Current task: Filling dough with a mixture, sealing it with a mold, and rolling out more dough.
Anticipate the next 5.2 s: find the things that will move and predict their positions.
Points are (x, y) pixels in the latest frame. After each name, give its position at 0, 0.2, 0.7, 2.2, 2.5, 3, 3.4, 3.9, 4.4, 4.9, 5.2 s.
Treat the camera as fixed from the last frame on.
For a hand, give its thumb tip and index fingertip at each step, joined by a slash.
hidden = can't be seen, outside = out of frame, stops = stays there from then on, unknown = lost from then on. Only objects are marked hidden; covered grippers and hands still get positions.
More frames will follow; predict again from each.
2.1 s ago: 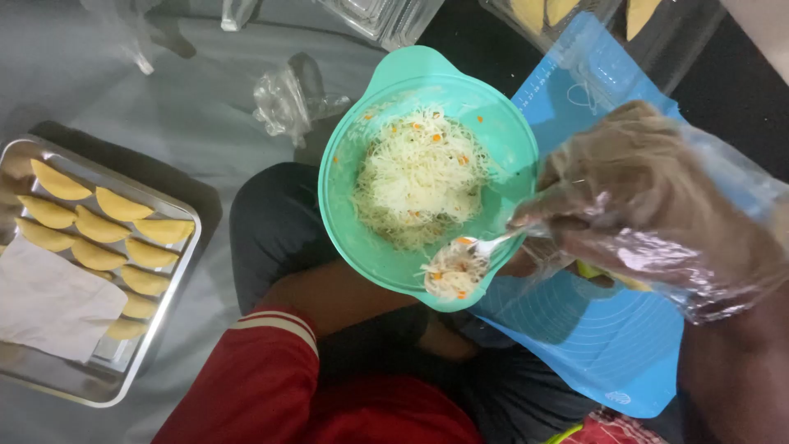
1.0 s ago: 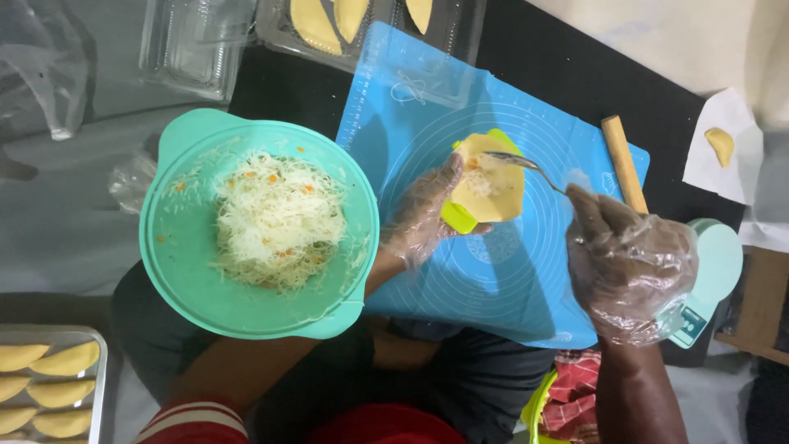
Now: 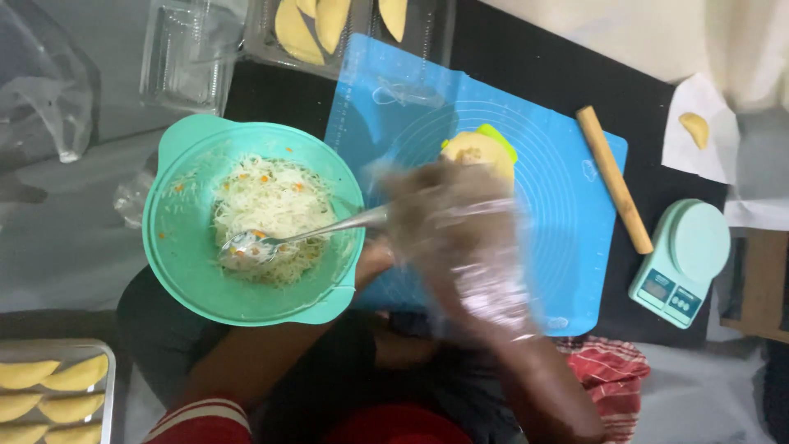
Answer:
metal spoon: (302, 236) (286, 235) stops
lime green dumpling mold: (482, 154) (487, 202) (494, 250) (513, 266) (515, 268) (512, 265) (515, 267) (503, 261) stops
round dough wrapper: (477, 158) (490, 198) (511, 257) (514, 263) (517, 266) (515, 264) (519, 267) (504, 259) (509, 262) (500, 260) (503, 265)
left hand: (448, 168)/(460, 172) (465, 174)/(489, 185) (494, 241)/(497, 246) (510, 282)/(494, 248) (507, 287)/(493, 254) (503, 275)/(503, 251) (505, 275)/(502, 249) (500, 274)/(494, 248) (496, 274)/(492, 246) (501, 285)/(487, 251) (495, 278)/(481, 248)
right hand: (392, 186)/(422, 219) (564, 173)/(557, 149) (530, 213)/(523, 215) (521, 305)/(585, 258) (516, 311)/(583, 259) (499, 299)/(508, 294) (507, 305)/(514, 310) (498, 294)/(501, 295) (499, 309)/(503, 297) (530, 231)/(526, 221) (538, 248)/(542, 238)

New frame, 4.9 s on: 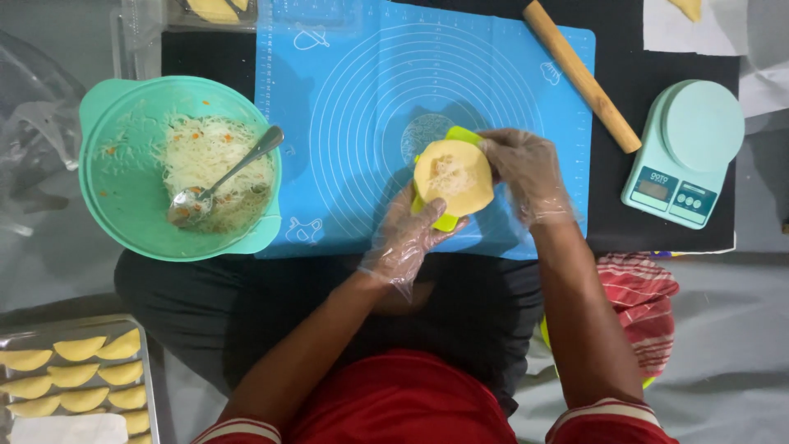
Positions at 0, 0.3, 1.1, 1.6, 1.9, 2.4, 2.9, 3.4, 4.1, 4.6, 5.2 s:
lime green dumpling mold: (451, 178) (450, 178) (431, 187) (442, 178) (450, 180) (461, 124) (462, 70) (460, 63) (461, 45) (465, 47) (459, 56)
left hand: (446, 196)/(437, 169) (441, 191)/(432, 168) (431, 166)/(427, 158) (454, 175)/(414, 143) (468, 186)/(447, 150) (489, 105)/(454, 94) (483, 31)/(469, 31) (489, 19)/(470, 22) (473, 6)/(459, 15) outside/(459, 13) outside/(457, 28)
right hand: (481, 142)/(481, 134) (480, 152)/(486, 142) (457, 217)/(458, 198) (458, 168)/(454, 158) (454, 158)/(450, 140) (484, 61)/(472, 96) outside/(477, 12) outside outside/(464, 13) outside/(480, 2) outside/(470, 16)

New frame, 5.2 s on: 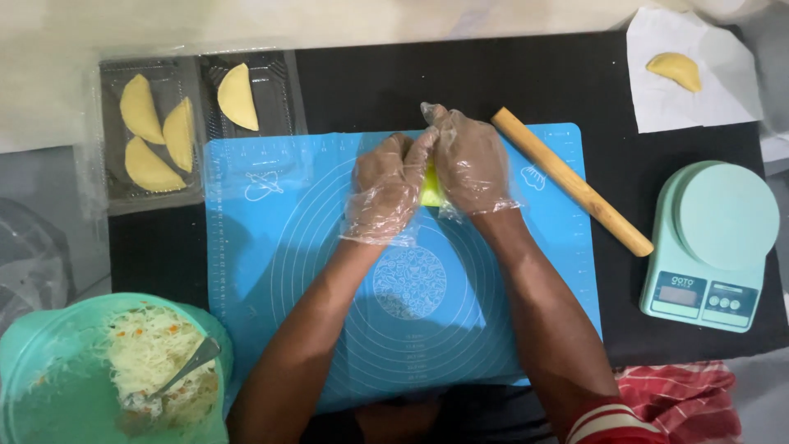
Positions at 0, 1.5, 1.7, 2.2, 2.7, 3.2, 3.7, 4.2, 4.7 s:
lime green dumpling mold: (429, 185) (430, 168) (459, 170) (514, 328) (467, 399) (459, 426) outside outside outside
left hand: (431, 132)/(424, 153) (427, 123)/(410, 139) (464, 147)/(418, 116) (534, 366)/(499, 304) (463, 406)/(465, 377) (466, 441)/(448, 392) outside/(442, 412) outside outside
right hand: (424, 112)/(436, 140) (442, 115)/(439, 121) (483, 110)/(481, 111) (617, 303)/(529, 281) outside outside outside outside outside

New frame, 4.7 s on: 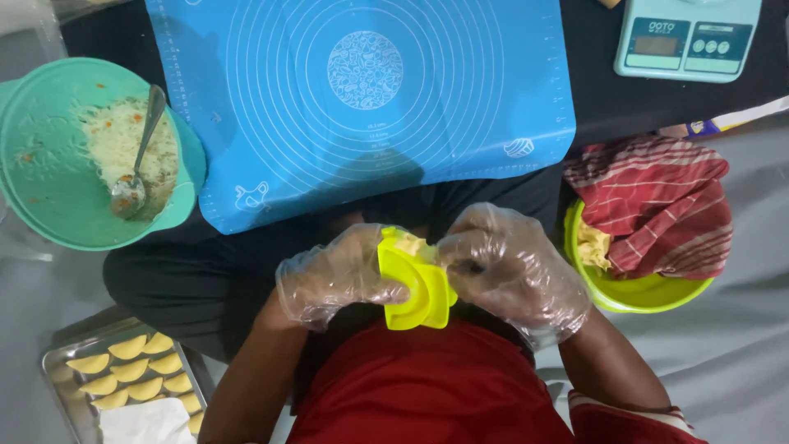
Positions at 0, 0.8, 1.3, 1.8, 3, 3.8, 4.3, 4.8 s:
lime green dumpling mold: (415, 282) (422, 305) (393, 275) (432, 252) (654, 258) (627, 220) (414, 128) (389, 115)
dough trimmings: (425, 252) (440, 264) (720, 240) hidden hidden hidden hidden hidden
left hand: (411, 297)/(428, 256) (420, 320)/(442, 285) (392, 283)/(394, 247) (436, 264)/(429, 236) (685, 225)/(664, 227) (640, 216)/(635, 183) (426, 90)/(410, 96) (372, 66)/(371, 86)
right hand: (445, 278)/(440, 257) (438, 268)/(433, 254) (732, 235)/(733, 242) (604, 278)/(622, 248) (696, 238)/(662, 251) (674, 178)/(657, 203) (418, 48)/(425, 81) (368, 34)/(382, 41)

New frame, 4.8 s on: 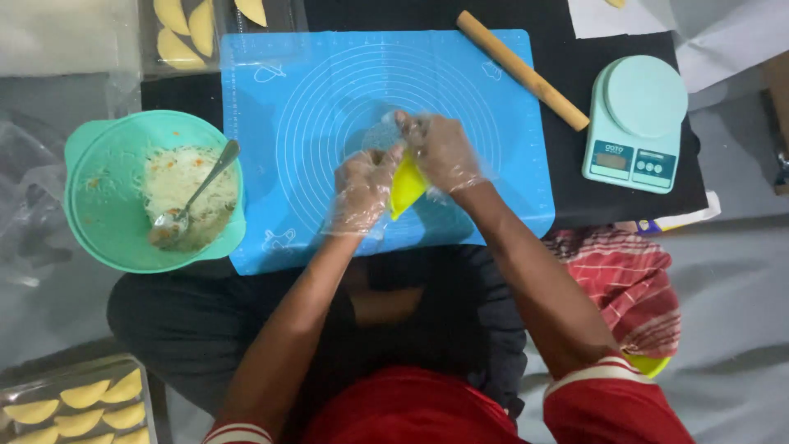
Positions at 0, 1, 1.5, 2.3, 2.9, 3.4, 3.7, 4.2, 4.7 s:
lime green dumpling mold: (407, 184) (406, 170) (398, 169) (391, 168) (384, 145) (364, 139) (369, 143) (368, 132) (365, 154)
left hand: (401, 145)/(394, 159) (418, 164)/(397, 156) (426, 167)/(405, 160) (388, 152)/(386, 164) (383, 149)/(372, 131) (365, 132)/(362, 133) (368, 134)/(359, 139) (368, 135)/(357, 120) (359, 129)/(356, 131)
right hand: (400, 121)/(408, 127) (436, 122)/(415, 134) (448, 111)/(413, 143) (403, 185)/(395, 148) (385, 117)/(384, 115) (372, 75)/(368, 117) (379, 79)/(373, 119) (371, 76)/(373, 88) (347, 89)/(361, 137)

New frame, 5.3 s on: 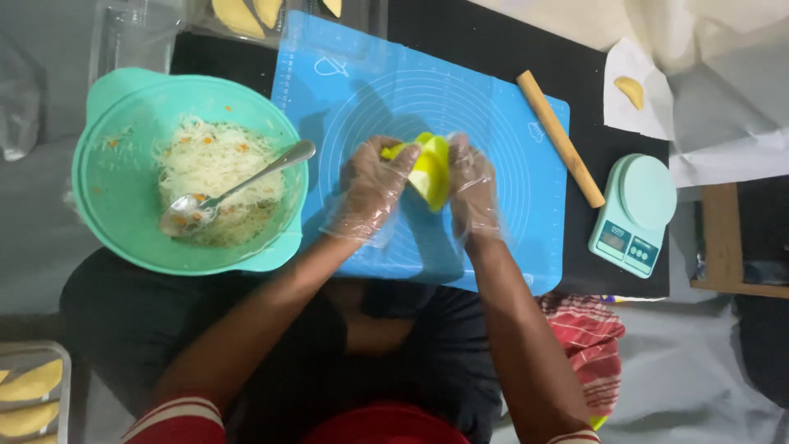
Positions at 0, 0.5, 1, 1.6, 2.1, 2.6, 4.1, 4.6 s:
lime green dumpling mold: (424, 169) (425, 182) (433, 174) (433, 171) (441, 180) (422, 179) (418, 187) (437, 186)
left hand: (419, 148)/(402, 148) (435, 170)/(421, 173) (421, 149)/(421, 169) (416, 147)/(420, 163) (444, 171)/(427, 168) (434, 170)/(416, 168) (397, 159)/(418, 157) (393, 140)/(420, 144)
right hand: (457, 130)/(430, 151) (451, 165)/(458, 139) (517, 153)/(498, 134) (510, 213)/(509, 186) (455, 164)/(453, 150) (436, 147)/(441, 162) (412, 199)/(434, 166) (487, 187)/(497, 161)

